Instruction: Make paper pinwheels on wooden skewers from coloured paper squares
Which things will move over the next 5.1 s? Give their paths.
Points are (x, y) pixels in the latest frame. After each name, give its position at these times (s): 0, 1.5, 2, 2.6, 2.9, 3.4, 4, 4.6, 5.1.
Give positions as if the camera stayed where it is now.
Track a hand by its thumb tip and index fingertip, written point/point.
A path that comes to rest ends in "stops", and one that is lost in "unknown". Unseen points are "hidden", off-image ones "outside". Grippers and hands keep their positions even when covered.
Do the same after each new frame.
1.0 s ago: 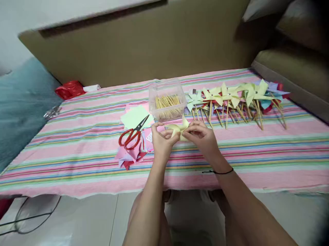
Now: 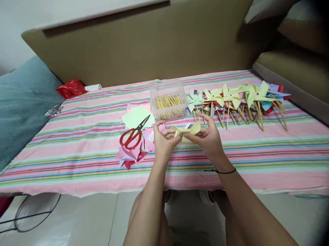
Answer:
yellow paper pinwheel: (185, 131) (187, 132) (186, 134) (183, 134) (179, 135) (173, 133) (172, 133) (176, 132) (189, 132)
wooden skewer: hidden hidden hidden hidden hidden hidden hidden (196, 111) (206, 122)
left hand: (184, 133)/(165, 124) (185, 134)/(168, 125) (187, 134)/(171, 125) (183, 133)/(166, 126) (179, 133)/(162, 126) (170, 131)/(157, 127) (168, 132)/(162, 127) (173, 128)/(162, 121) (189, 130)/(175, 121)
right hand: (186, 134)/(196, 115) (187, 134)/(199, 112) (186, 134)/(196, 117) (187, 131)/(197, 117) (188, 128)/(196, 117) (174, 99)/(173, 98) (165, 106)/(168, 104) (190, 107)/(187, 115) (195, 129)/(195, 131)

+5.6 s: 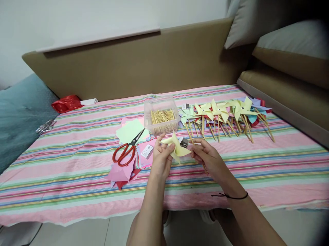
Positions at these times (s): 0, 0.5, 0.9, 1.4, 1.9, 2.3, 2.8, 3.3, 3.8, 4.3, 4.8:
wooden skewer: (197, 151) (183, 148) (181, 150) (182, 150) (186, 151) (187, 151) (188, 151) (191, 154) (191, 154) (193, 155) (188, 156)
left hand: (176, 144)/(164, 132) (173, 147)/(159, 129) (174, 148)/(158, 129) (174, 149)/(158, 129) (174, 148)/(157, 128) (175, 148)/(157, 129) (177, 149)/(159, 129) (176, 148)/(159, 131) (175, 150)/(159, 131) (174, 146)/(154, 130) (173, 142)/(155, 137)
right hand: (192, 145)/(188, 142) (188, 153)/(184, 153) (186, 154)/(183, 154) (187, 155)/(183, 151) (187, 153)/(183, 148) (189, 153)/(184, 147) (190, 154)/(185, 148) (192, 155)/(184, 149) (192, 155)/(184, 149) (185, 155)/(181, 157) (180, 155)/(178, 159)

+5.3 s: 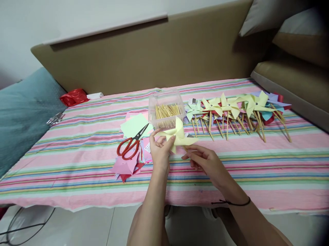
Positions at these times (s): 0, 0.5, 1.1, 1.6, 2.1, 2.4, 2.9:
yellow paper pinwheel: (177, 137) (168, 126) (170, 125) (172, 126) (195, 105) (197, 106) (192, 112)
wooden skewer: (188, 153) (182, 143) (185, 142) (189, 143) (207, 128) (203, 123) (196, 130)
left hand: (175, 135)/(160, 130) (164, 133)/(157, 133) (171, 136)/(163, 135) (173, 134)/(175, 139) (180, 135)/(179, 139) (179, 137)/(177, 140) (170, 138)/(168, 140)
right hand: (187, 152)/(184, 149) (194, 155)/(193, 158) (196, 154)/(194, 157) (197, 155)/(194, 156) (208, 142)/(206, 143) (203, 133)/(204, 135) (198, 132)/(198, 136)

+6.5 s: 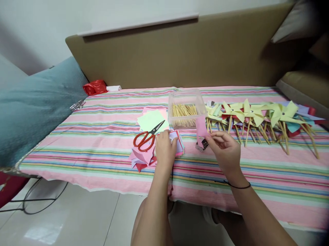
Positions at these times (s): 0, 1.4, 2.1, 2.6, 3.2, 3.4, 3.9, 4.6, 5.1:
pink paper square: (201, 128) (213, 145) (208, 145) (212, 143) (210, 143) (211, 144) (211, 145) (211, 148) (211, 149)
left hand: (177, 138)/(174, 134) (207, 143)/(201, 137) (207, 144)/(200, 137) (211, 142)/(204, 137) (209, 143)/(202, 138) (210, 143)/(203, 140) (203, 138)/(197, 134) (203, 135)/(204, 139) (208, 142)/(201, 138)
right hand: (206, 138)/(209, 138) (219, 143)/(218, 145) (216, 145)/(213, 142) (215, 144)/(215, 142) (211, 143)/(217, 133) (212, 143)/(218, 133) (212, 143)/(218, 133) (209, 144)/(216, 134) (209, 145)/(215, 133)

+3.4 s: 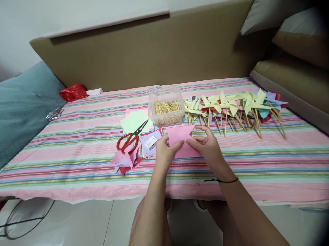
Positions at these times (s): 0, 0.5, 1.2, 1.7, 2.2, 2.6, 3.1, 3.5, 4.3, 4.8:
left hand: (186, 140)/(181, 137) (179, 135)/(174, 132) (177, 132)/(180, 136) (184, 139)/(178, 135) (182, 139)/(176, 136) (184, 139)/(177, 135) (186, 138)/(179, 134) (186, 140)/(175, 134) (185, 142)/(170, 130) (186, 144)/(172, 131)

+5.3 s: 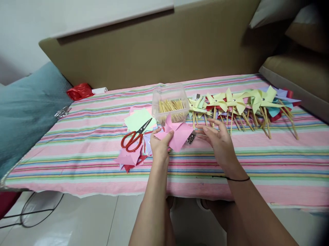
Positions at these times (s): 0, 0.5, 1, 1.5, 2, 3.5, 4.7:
pink paper square: (175, 133) (178, 133) (179, 134) (181, 134) (181, 135) (189, 137) (189, 145)
left hand: (174, 131)/(160, 130) (176, 130)/(161, 131) (179, 132)/(165, 133) (180, 132)/(165, 133) (180, 132)/(165, 132) (190, 135)/(173, 129) (189, 142)/(175, 131)
right hand: (203, 128)/(205, 121) (193, 133)/(196, 129) (190, 136)/(185, 134) (188, 135)/(186, 134) (189, 136)/(193, 135) (191, 134)/(201, 125) (188, 138)/(198, 124)

